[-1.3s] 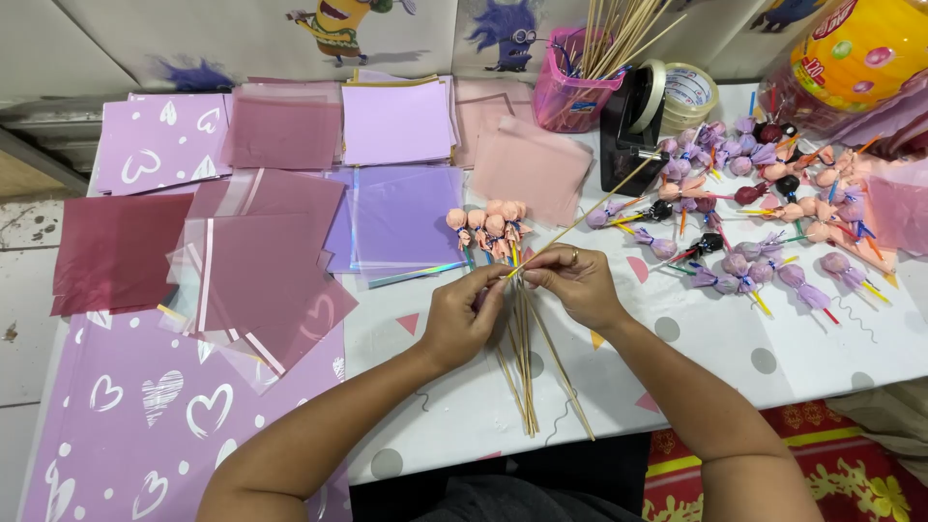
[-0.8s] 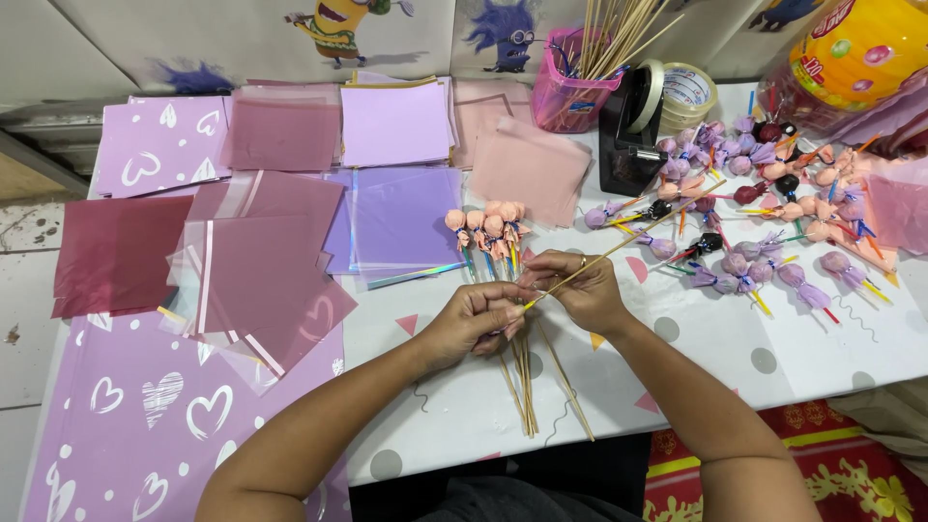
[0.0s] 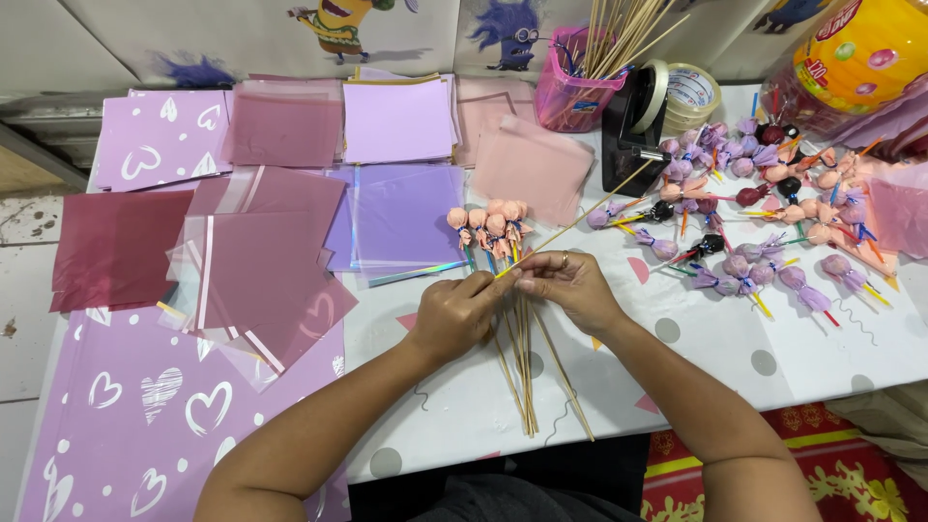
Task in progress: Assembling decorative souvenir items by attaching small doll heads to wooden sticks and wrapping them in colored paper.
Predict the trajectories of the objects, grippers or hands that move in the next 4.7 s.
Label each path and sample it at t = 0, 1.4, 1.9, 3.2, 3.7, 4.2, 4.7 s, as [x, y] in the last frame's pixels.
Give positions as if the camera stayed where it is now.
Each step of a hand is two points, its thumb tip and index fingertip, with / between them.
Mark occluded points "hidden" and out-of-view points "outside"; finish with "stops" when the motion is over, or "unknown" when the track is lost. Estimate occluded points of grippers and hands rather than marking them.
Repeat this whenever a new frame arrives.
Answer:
purple wrapped lollipop on a wooden skewer: [515, 268] [528, 277] [522, 273] [521, 280] [522, 287] [513, 287] [516, 297]
left hand: [494, 291]/[516, 273] [513, 293]/[523, 274] [504, 289]/[515, 275] [504, 286]/[512, 281] [510, 290]/[516, 295] [500, 297]/[504, 287] [502, 306]/[512, 294]
right hand: [521, 286]/[519, 266] [549, 275]/[548, 268] [527, 283]/[526, 285] [519, 278]/[521, 265] [531, 287]/[529, 299] [527, 297]/[522, 286] [521, 295]/[524, 295]

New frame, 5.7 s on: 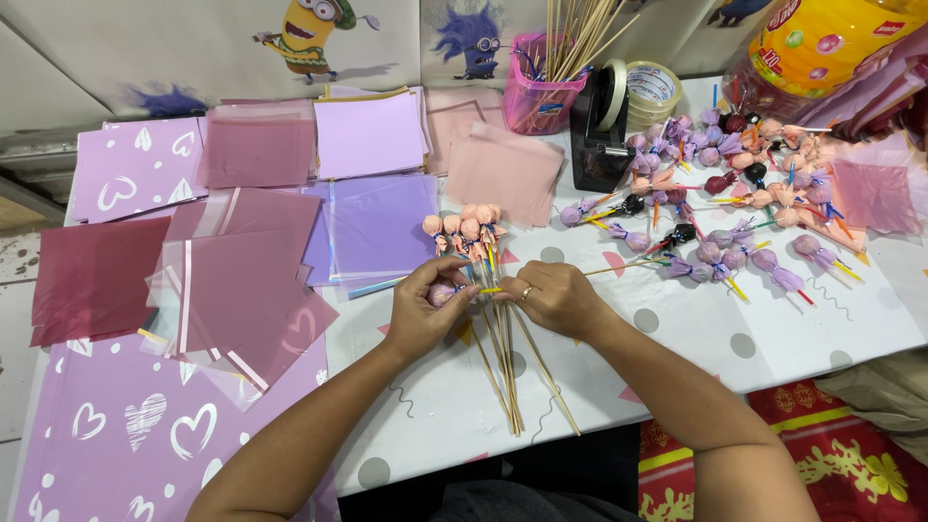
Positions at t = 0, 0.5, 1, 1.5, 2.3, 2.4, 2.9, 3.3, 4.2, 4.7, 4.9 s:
purple wrapped lollipop on a wooden skewer: [494, 291] [498, 279] [491, 287] [499, 253] [478, 261] [476, 262] [471, 263] [479, 255] [492, 250] stops
left hand: [481, 287]/[469, 264] [472, 281]/[468, 264] [461, 271]/[453, 245] [455, 269]/[442, 242] [467, 286]/[455, 247] [466, 286]/[456, 248] [460, 275]/[458, 246] [470, 286]/[472, 240] [458, 278]/[466, 254] [451, 276]/[462, 249] [456, 280]/[455, 245]
right hand: [497, 292]/[507, 286] [497, 284]/[508, 273] [494, 294]/[509, 293] [504, 281]/[496, 252] [482, 310]/[483, 252] [479, 312]/[478, 256] [478, 313]/[475, 276] [482, 287]/[497, 262] [479, 304]/[492, 255] [479, 302]/[496, 295] [498, 306]/[496, 250]

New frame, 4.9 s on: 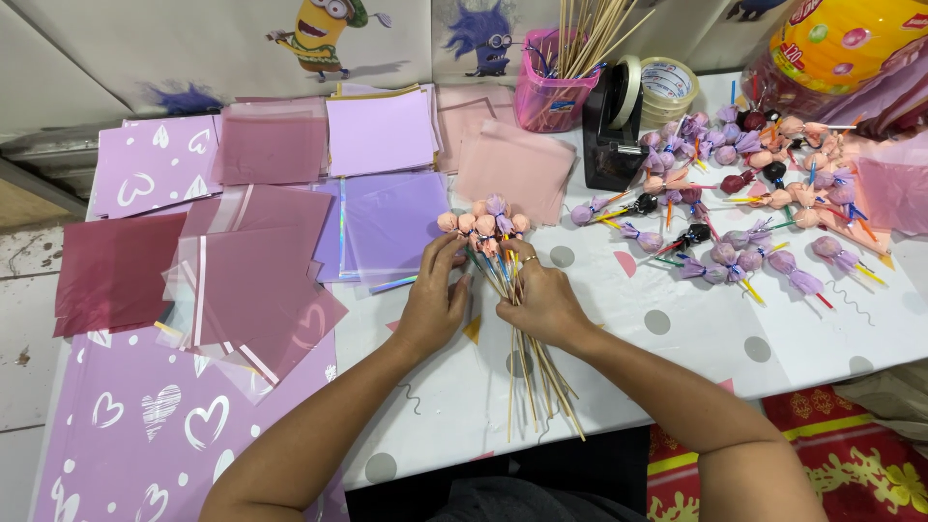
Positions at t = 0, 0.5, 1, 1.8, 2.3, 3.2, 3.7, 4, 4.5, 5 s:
purple wrapped lollipop on a wooden skewer: [506, 246] [511, 238] [514, 211] [465, 245] [519, 276] [533, 284] [580, 245] [550, 263] [524, 277] [499, 293]
bunch of peach wrapped lollipops on skewers: [502, 278] [516, 276] [510, 252] [436, 271] [480, 294] [490, 311] [520, 269] [487, 281] [476, 289] [470, 297]
left hand: [465, 278]/[465, 243] [467, 280]/[446, 236] [463, 261]/[428, 218] [469, 257]/[455, 232] [509, 295]/[493, 248] [529, 327]/[486, 228] [452, 357]/[463, 245] [437, 331]/[454, 256] [471, 305]/[476, 256] [481, 319]/[471, 270]
right hand: [507, 305]/[506, 248] [517, 291]/[511, 251] [516, 267]/[522, 228] [510, 282]/[522, 259] [519, 256]/[504, 218] [509, 306]/[508, 232] [549, 262]/[573, 189] [516, 275]/[546, 205] [496, 289]/[518, 223] [526, 279]/[498, 226]

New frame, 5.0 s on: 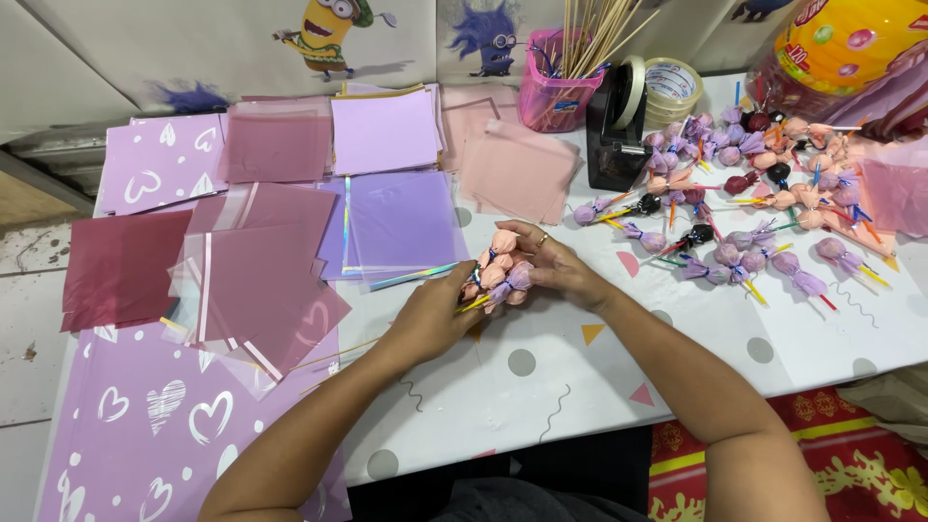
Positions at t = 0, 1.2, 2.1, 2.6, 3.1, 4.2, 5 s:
purple wrapped lollipop on a wooden skewer: [502, 290] [498, 290] [503, 284] [509, 276] [505, 269] [507, 259] [538, 273]
left hand: [483, 315]/[474, 267] [481, 310]/[469, 262] [483, 304]/[470, 267] [491, 303]/[472, 268] [496, 297]/[473, 266] [496, 285]/[476, 258] [493, 310]/[490, 275]
right hand: [529, 276]/[501, 224] [481, 299]/[494, 263] [507, 288]/[515, 244] [521, 286]/[529, 220] [529, 259]/[508, 242] [510, 294]/[504, 267] [510, 297]/[502, 264]

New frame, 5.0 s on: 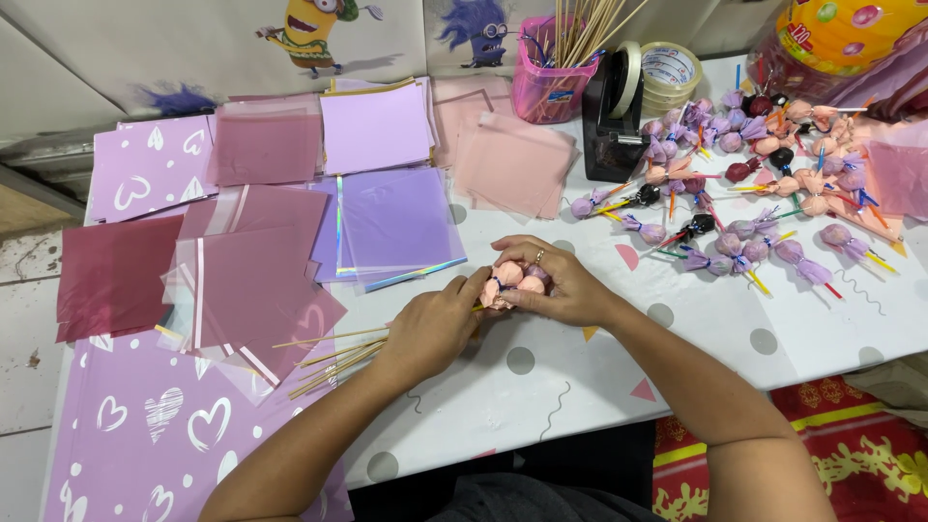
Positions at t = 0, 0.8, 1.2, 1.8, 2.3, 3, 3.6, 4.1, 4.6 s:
purple wrapped lollipop on a wooden skewer: [534, 273] [527, 250] [530, 253] hidden hidden [493, 269] [512, 234] stops
bunch of peach wrapped lollipops on skewers: [486, 296] [478, 278] [480, 281] [482, 291] [492, 296] [452, 269] [472, 255] [474, 255] [476, 263]
left hand: [488, 311]/[485, 275] [486, 285]/[480, 262] [484, 277]/[490, 266] [501, 328]/[482, 262] [487, 312]/[476, 227] [468, 317]/[474, 267] [522, 317]/[499, 213] [519, 276]/[501, 214] [505, 327]/[499, 220]
right hand: [504, 297]/[496, 264] [518, 304]/[502, 228] [519, 314]/[505, 231] [499, 272]/[500, 247] [493, 287]/[493, 255] [514, 281]/[497, 240] [488, 289]/[505, 251] [492, 288]/[510, 261] [499, 290]/[520, 256]

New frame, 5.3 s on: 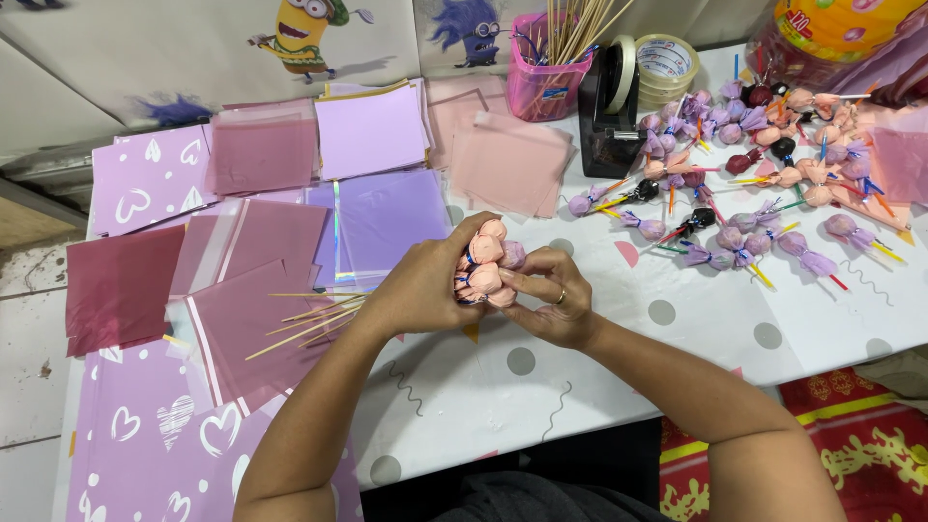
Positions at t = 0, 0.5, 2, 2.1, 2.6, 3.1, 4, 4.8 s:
purple wrapped lollipop on a wooden skewer: [510, 255] [509, 256] [515, 298] [517, 300] [519, 296] [519, 297] [507, 289] [504, 286]
bunch of peach wrapped lollipops on skewers: [471, 271] [471, 268] [480, 288] [481, 291] [478, 287] [481, 288] [476, 285] [474, 282]
left hand: [484, 312]/[499, 224] [473, 301]/[498, 220] [485, 327]/[483, 281] [484, 329]/[484, 282] [481, 324]/[485, 279] [481, 323]/[493, 279] [472, 317]/[486, 270] [478, 318]/[483, 272]
right hand: [501, 295]/[502, 273] [509, 297]/[509, 280] [516, 281]/[502, 260] [516, 285]/[505, 262] [526, 278]/[530, 255] [525, 286]/[532, 282] [532, 266]/[525, 261] [521, 299]/[522, 263]

